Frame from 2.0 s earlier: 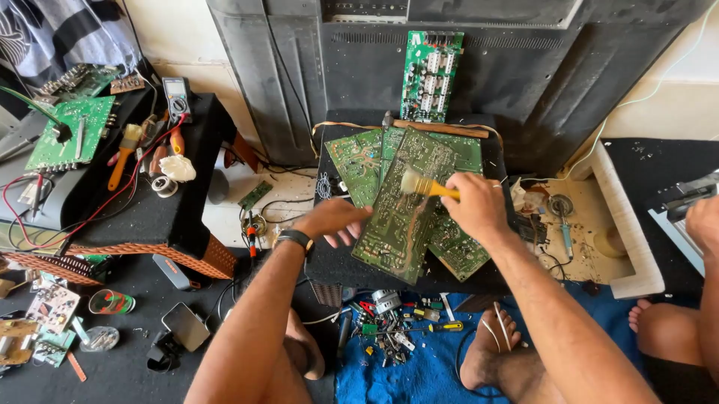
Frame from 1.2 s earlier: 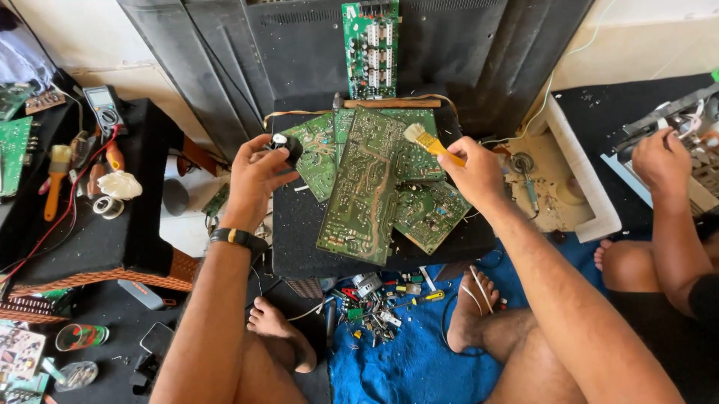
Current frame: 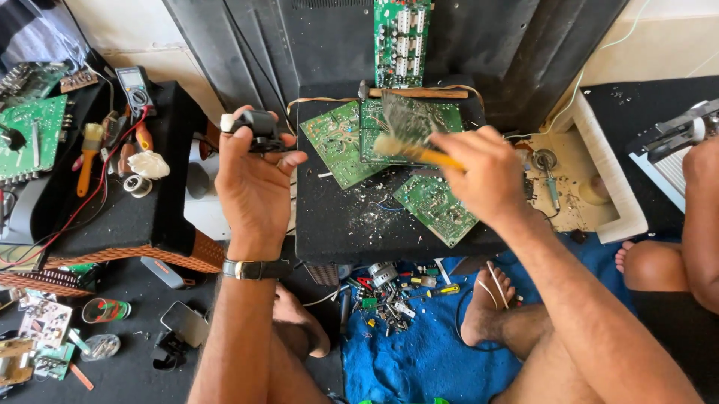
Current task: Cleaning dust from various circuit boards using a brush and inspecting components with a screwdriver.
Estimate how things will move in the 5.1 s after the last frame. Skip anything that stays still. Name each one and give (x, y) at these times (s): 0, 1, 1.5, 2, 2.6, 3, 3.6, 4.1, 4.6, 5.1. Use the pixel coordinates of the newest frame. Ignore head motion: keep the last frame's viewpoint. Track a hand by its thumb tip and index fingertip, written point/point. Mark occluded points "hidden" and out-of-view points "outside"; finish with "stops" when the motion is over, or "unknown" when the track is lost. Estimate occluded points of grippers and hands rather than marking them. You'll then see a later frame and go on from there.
yellow-handled paintbrush: (418, 153) (584, 81) (456, 124) (449, 123) (407, 185) (389, 210) stops
round black plastic component: (257, 129) (359, 163) (361, 168) (356, 168) (371, 162) (357, 153) (351, 153) (322, 154) (336, 154) (351, 157)
long brown and green circuit board: (413, 126) (450, 109) (384, 150) (378, 146) (379, 136) stops
yellow-handled screwdriver: (434, 293) (434, 293) (434, 293) (434, 293) (434, 293) (434, 293) (434, 293) (402, 290) (406, 302) (395, 316)
left hand: (239, 130)/(243, 112) (356, 158)/(361, 137) (344, 154)/(358, 144) (339, 148)/(363, 143) (352, 156)/(367, 140) (339, 148)/(341, 143) (338, 148)/(339, 131) (295, 136)/(335, 141) (316, 143)/(341, 135) (327, 141)/(352, 139)
right hand: (444, 157)/(431, 139) (533, 110)/(543, 112) (450, 145)/(456, 143) (452, 140)/(456, 129) (422, 198)/(414, 172) (456, 186)/(454, 177) (454, 199)/(450, 199) (421, 298)/(422, 297) (429, 310)/(429, 297) (415, 336)/(414, 311)

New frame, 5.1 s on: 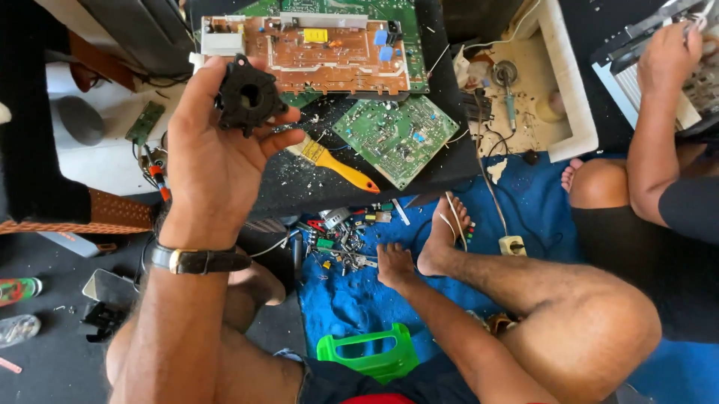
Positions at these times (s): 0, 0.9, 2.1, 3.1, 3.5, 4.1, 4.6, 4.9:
round black plastic component: (247, 95) (221, 79) (242, 70) (266, 89) (278, 89) (278, 80) (250, 67) (224, 66)
yellow-handled screwdriver: (362, 257) (354, 272) (350, 280) (361, 291) stops
red-handled screwdriver: (439, 58) (439, 58) (439, 58) (439, 58) (446, 47) (455, 89) outside hidden
left hand: (207, 70)/(257, 63) (168, 68)/(234, 50) (202, 44)/(253, 43) (218, 43)/(265, 58) (236, 43)/(286, 56) (228, 40)/(291, 36) (202, 48)/(271, 30) (182, 42)/(247, 37)
right hand: (383, 274)/(382, 249) (383, 294)/(384, 289) (373, 309)/(374, 300) (444, 31)/(456, 43) (435, 63)/(454, 71) (457, 69)/(467, 66) outside (402, 80)/(358, 25)

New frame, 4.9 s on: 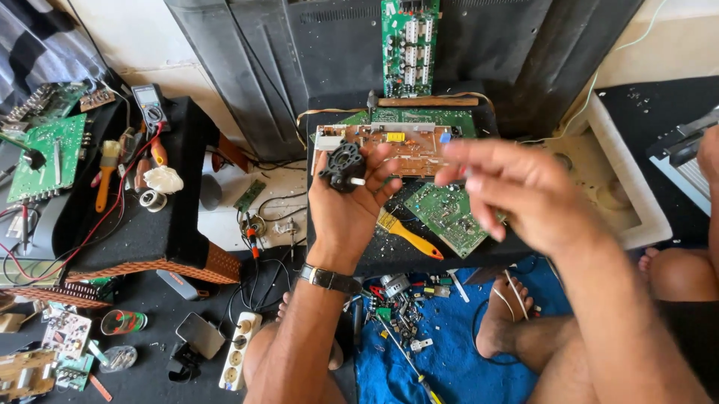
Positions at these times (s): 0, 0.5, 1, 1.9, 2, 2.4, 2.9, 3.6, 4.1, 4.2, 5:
round black plastic component: (344, 166) (366, 172) (370, 169) (377, 169) (376, 169) (374, 175) (347, 160) (383, 181) (395, 174) (389, 168) (383, 172)
red-handled screwdriver: (461, 171) (464, 204) (476, 203) (458, 202) (453, 201) (441, 207) (438, 210) (448, 224) (494, 226) (507, 221) (507, 220)
left hand: (320, 151)/(363, 149) (343, 157)/(380, 161) (346, 155)/(384, 158) (350, 151)/(390, 160) (348, 151)/(390, 161) (348, 157)/(386, 169) (349, 149)/(370, 151) (364, 158)/(394, 168) (366, 144)/(407, 157) (353, 140)/(398, 152) (354, 136)/(394, 152)
right hand: (475, 185)/(445, 149) (428, 209)/(419, 203) (432, 203)/(424, 200) (433, 202)/(418, 205) (429, 207)/(413, 206) (422, 214)/(403, 195) (396, 210)/(378, 214) (418, 238)/(404, 230) (442, 238)/(422, 212) (450, 237)/(427, 210) (447, 221)/(432, 202)

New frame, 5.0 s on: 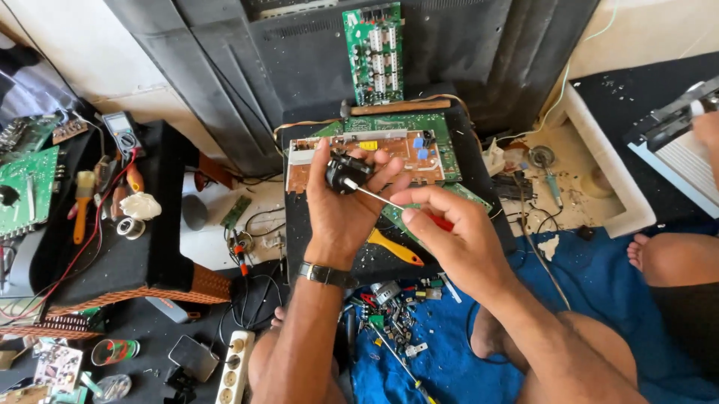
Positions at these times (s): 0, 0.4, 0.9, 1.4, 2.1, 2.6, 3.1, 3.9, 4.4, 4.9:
round black plastic component: (347, 173) (353, 175) (354, 174) (348, 177) (360, 164) (358, 171) (357, 174) (342, 177) (344, 197) (359, 187)
red-handled screwdriver: (407, 210) (395, 215) (385, 213) (366, 211) (388, 198) (405, 197) (401, 197) (389, 200) (376, 204) (410, 214)
left hand: (315, 141)/(355, 153) (323, 143)/(358, 159) (324, 143)/(357, 159) (327, 149)/(352, 166) (338, 143)/(351, 138) (353, 153)/(354, 149) (358, 156)/(362, 154) (336, 160)/(345, 156) (343, 178)/(345, 185) (351, 159)/(358, 175)
right hand: (405, 216)/(391, 198) (393, 218)/(379, 207) (394, 216)/(376, 207) (380, 227)/(365, 200) (399, 208)/(383, 204) (409, 207)/(392, 207) (410, 204)/(394, 190) (401, 201)/(373, 199) (391, 220)/(373, 203) (408, 207)/(388, 192)

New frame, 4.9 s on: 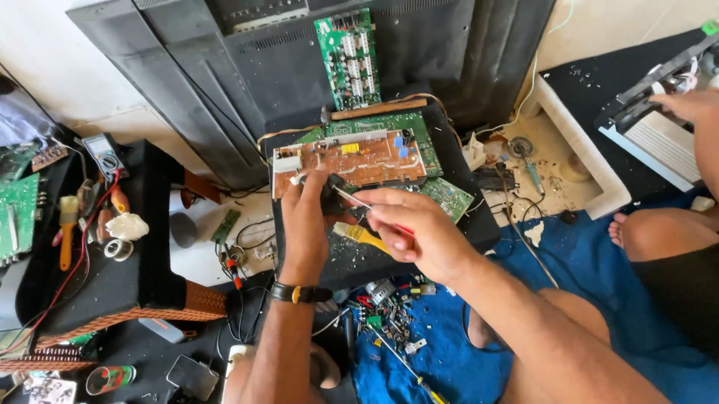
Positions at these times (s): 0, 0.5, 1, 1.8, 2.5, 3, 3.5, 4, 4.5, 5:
round black plastic component: (330, 192) (330, 186) (333, 191) (326, 180) (333, 182) (332, 186) (331, 190) (330, 189) (336, 188) (320, 178)
red-handled screwdriver: (380, 213) (355, 191) (373, 190) (388, 201) (379, 194) (359, 188) (378, 199) (376, 197) (376, 198) (393, 197)
left hand: (320, 166)/(329, 181) (332, 166)/(338, 181) (318, 159)/(335, 173) (295, 151)/(332, 157) (310, 155)/(332, 161) (315, 167)/(330, 169) (315, 165)/(333, 169) (312, 168)/(329, 171) (322, 169)/(334, 173) (291, 153)/(322, 149)
right hand: (376, 207)/(358, 194) (377, 202)/(354, 188) (390, 216)/(368, 187) (382, 208)/(371, 193) (384, 198)/(370, 189) (380, 198)/(358, 185) (384, 204)/(368, 195) (383, 198)/(367, 196) (382, 199)/(364, 194) (382, 205)/(377, 190)

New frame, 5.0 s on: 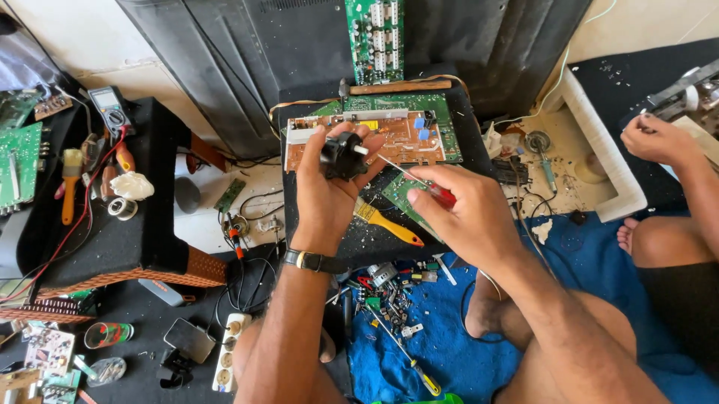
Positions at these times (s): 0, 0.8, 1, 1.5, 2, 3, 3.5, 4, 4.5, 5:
round black plastic component: (343, 156) (347, 161) (352, 163) (348, 161) (350, 173) (346, 155) (345, 156) (354, 149) (353, 160) (351, 177)
red-handled screwdriver: (422, 182) (389, 202) (369, 197) (376, 202) (362, 199) (382, 191) (383, 205) (402, 204) (391, 201) (369, 196)
left hand: (316, 127)/(347, 125) (320, 128)/(349, 133) (331, 129)/(361, 138) (327, 142)/(351, 144) (332, 149)/(353, 153) (323, 134)/(354, 147) (318, 141)/(339, 140) (339, 120)/(338, 135) (335, 138)/(346, 142) (333, 149)/(340, 155)
right hand: (410, 190)/(404, 173) (390, 209)/(377, 192) (390, 209)/(372, 191) (384, 205)/(369, 198) (387, 205)/(361, 189) (403, 191)/(380, 202) (378, 207)/(377, 207) (409, 188)/(369, 175) (392, 206)/(375, 193) (389, 210)/(376, 205)

